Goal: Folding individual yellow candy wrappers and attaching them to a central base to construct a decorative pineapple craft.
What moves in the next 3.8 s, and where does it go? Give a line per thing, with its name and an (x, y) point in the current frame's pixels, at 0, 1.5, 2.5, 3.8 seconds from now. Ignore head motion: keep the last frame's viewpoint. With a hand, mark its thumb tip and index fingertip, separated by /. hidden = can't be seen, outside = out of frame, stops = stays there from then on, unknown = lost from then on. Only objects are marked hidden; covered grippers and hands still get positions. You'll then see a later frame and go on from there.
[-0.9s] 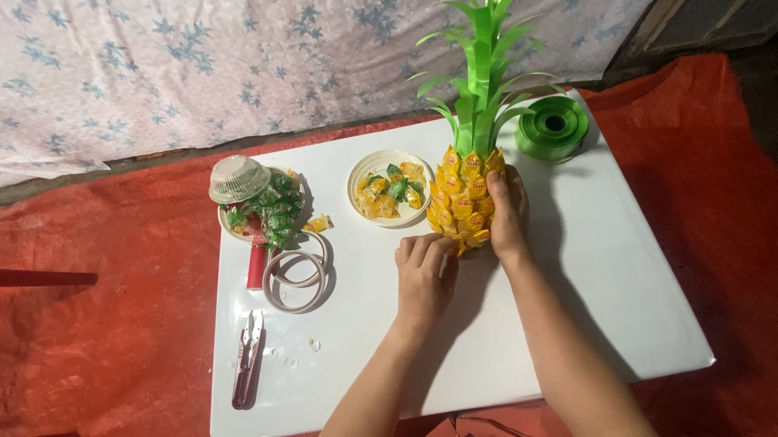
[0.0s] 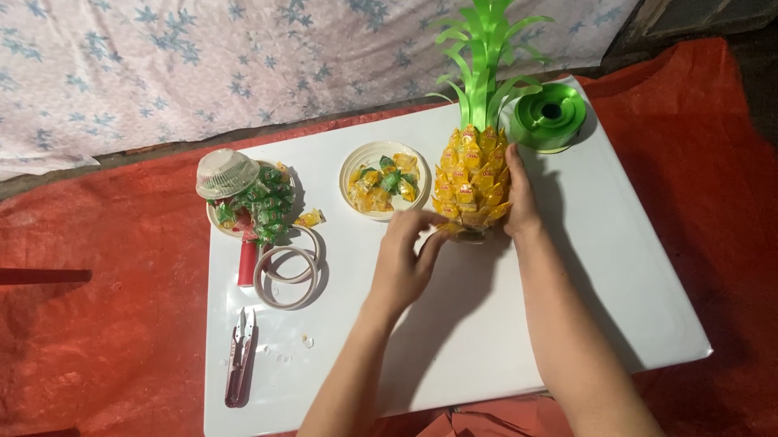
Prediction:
left hand: (448, 231)/(443, 222) (461, 213)/(463, 204) (445, 213)/(453, 171) (429, 263)/(459, 233)
right hand: (494, 136)/(489, 130) (504, 150)/(502, 141) (504, 144)/(502, 140) (509, 125)/(486, 131)

